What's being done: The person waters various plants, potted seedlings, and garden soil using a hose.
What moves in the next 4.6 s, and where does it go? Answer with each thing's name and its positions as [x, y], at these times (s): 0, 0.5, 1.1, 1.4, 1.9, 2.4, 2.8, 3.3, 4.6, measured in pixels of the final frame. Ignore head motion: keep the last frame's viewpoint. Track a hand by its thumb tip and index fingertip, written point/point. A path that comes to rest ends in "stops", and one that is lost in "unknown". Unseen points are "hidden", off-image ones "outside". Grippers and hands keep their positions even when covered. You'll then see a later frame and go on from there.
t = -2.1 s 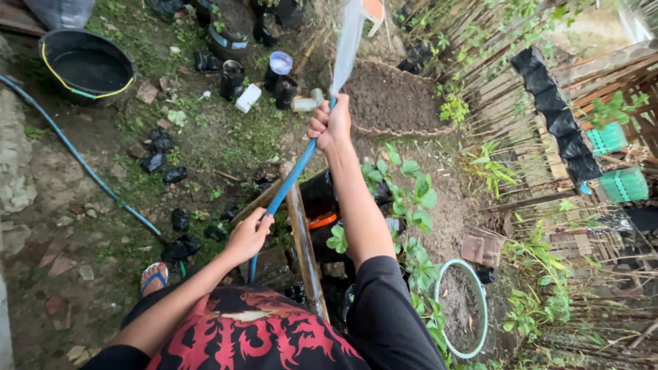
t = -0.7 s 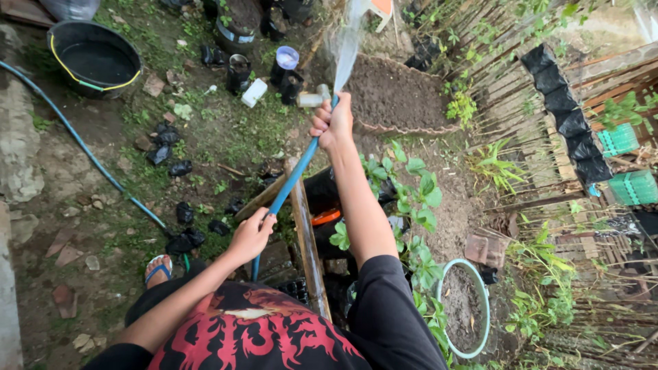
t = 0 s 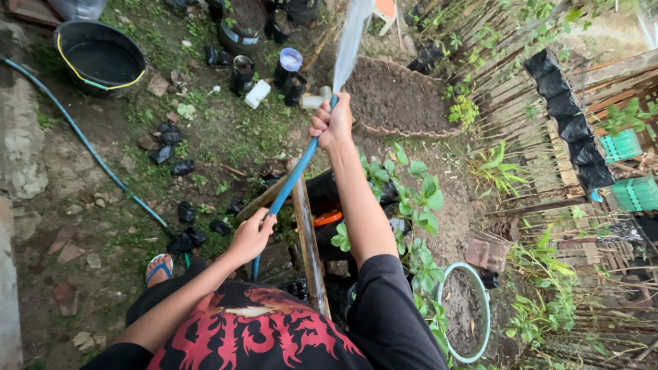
right hand: [337, 90]/[332, 110] [327, 85]/[322, 106] [315, 84]/[311, 106] [314, 86]/[309, 107] [312, 88]/[309, 109] [322, 92]/[315, 112] [325, 93]/[318, 114] [328, 96]/[321, 115] [330, 103]/[323, 121]

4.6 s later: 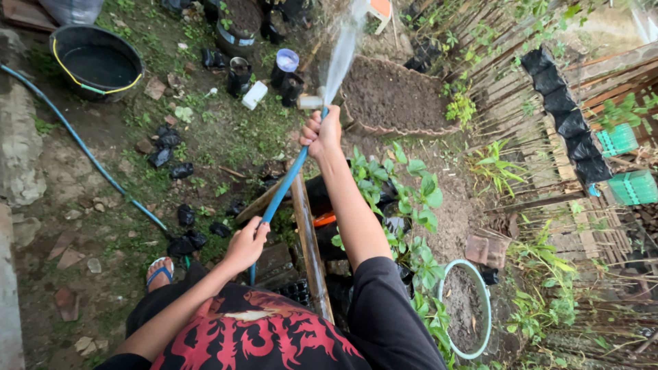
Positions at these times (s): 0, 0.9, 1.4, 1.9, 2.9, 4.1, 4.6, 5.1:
left hand: [266, 226]/[267, 231] [268, 234]/[268, 236] [265, 235]/[266, 236] stops
right hand: [328, 103]/[322, 121] [316, 104]/[311, 122] [306, 104]/[305, 122] [309, 102]/[305, 123] [306, 108]/[303, 126] [302, 111]/[302, 127] stops

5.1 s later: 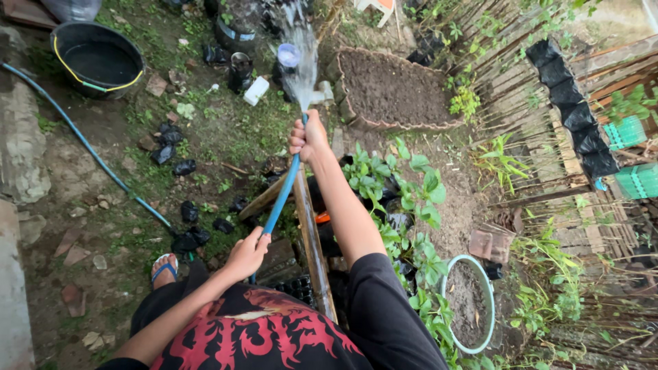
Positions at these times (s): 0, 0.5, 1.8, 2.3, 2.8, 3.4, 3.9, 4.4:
blue garden hose: [286, 190] [285, 193] [283, 196] [303, 207] [308, 212] [308, 214] [307, 218] [250, 123]
left hand: [267, 236]/[267, 240] [267, 240]/[265, 244] [263, 238]/[263, 242] [271, 241]/[270, 243] [275, 244]/[273, 247] [272, 243]/[272, 246] [268, 243]/[268, 247] [202, 123]/[203, 122]
right hand: [305, 110]/[305, 127] [303, 114]/[303, 130] [320, 116]/[313, 136] [365, 150]/[352, 164] [365, 159]/[356, 171] [372, 167]/[360, 178] [378, 175]/[367, 186] [359, 118]/[345, 126]

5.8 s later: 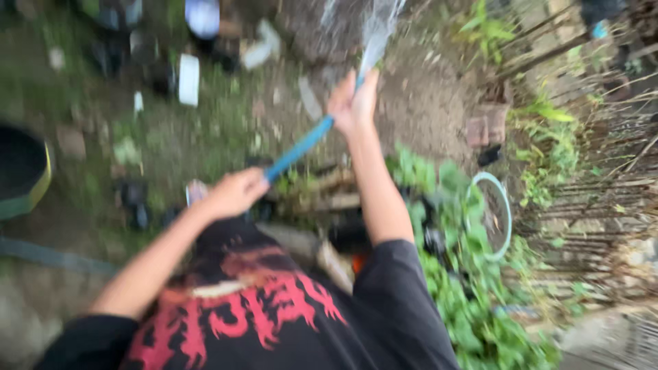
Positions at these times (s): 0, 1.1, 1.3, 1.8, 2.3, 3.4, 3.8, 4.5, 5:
blue garden hose: [298, 151] [251, 55] [251, 61] [251, 55] [253, 66] [254, 64] [252, 66] [257, 63] hidden
round translucent purple container with packets: [203, 15] [203, 15] [203, 15] [203, 15] [207, 30] outside outside outside outside
left hand: [264, 188]/[262, 183] [197, 7]/[212, 4] outside [188, 8]/[190, 3] [202, 31]/[203, 38] outside outside outside outside
right hand: [374, 67]/[358, 92] [328, 20]/[306, 26] [325, 26]/[305, 31] [313, 21]/[298, 26] [311, 32]/[299, 39] [311, 6]/[300, 14] [312, 10]/[301, 18] [309, 1]/[300, 9] outside

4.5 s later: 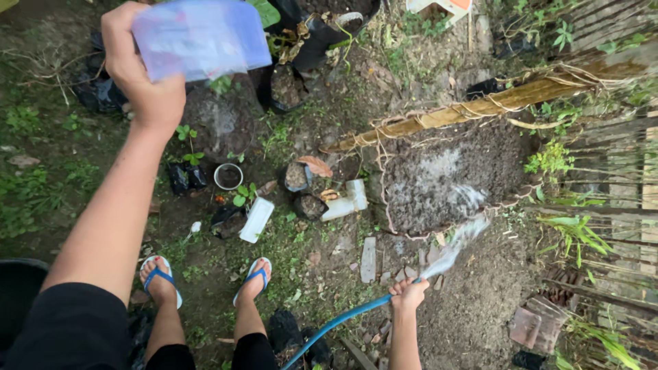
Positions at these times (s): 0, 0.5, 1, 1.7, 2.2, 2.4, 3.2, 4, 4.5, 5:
blue garden hose: [335, 322] hidden hidden [328, 339] outside outside outside outside stops
round translucent purple container with packets: [200, 39] [58, 107] outside hidden hidden hidden hidden hidden hidden hidden
left hand: [175, 38]/[152, 19] [65, 129]/[35, 133] outside [277, 218]/[288, 213] [439, 295]/[452, 281] [407, 264]/[399, 270] [177, 236]/[179, 215] [275, 287]/[276, 278] [290, 304]/[293, 287] [285, 309]/[289, 290]
right hand: [425, 272]/[412, 281] [432, 232]/[411, 233] [407, 244]/[389, 249] [438, 305]/[418, 312] [438, 337]/[421, 354] [460, 356]/[443, 368] [505, 369]/outside [513, 366]/outside stops

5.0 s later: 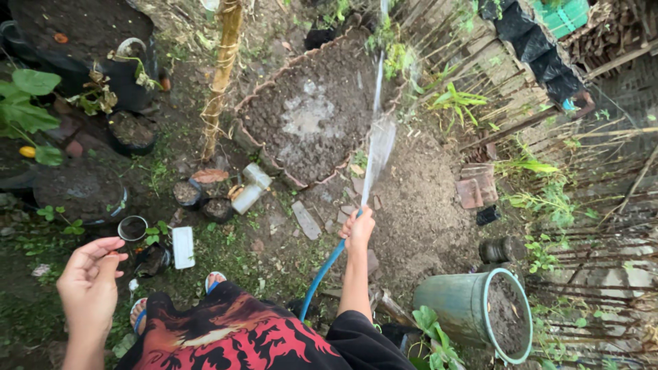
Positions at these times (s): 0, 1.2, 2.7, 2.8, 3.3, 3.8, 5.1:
blue garden hose: [319, 277] [322, 276] [327, 280] [326, 279] [315, 273] [311, 273] [296, 275]
left hand: [115, 254]/[111, 241] [115, 259]/[114, 247] [162, 241]/[165, 230] [160, 245]/[163, 233] [136, 257]/[137, 246] [133, 256]/[134, 245] [124, 262]/[125, 250]
right hand: [368, 206]/[356, 221] [383, 212]/[370, 221] [383, 210]/[371, 221] [379, 208]/[367, 220] [366, 201]/[354, 213] [351, 195]/[341, 208] [311, 201]/[309, 216]

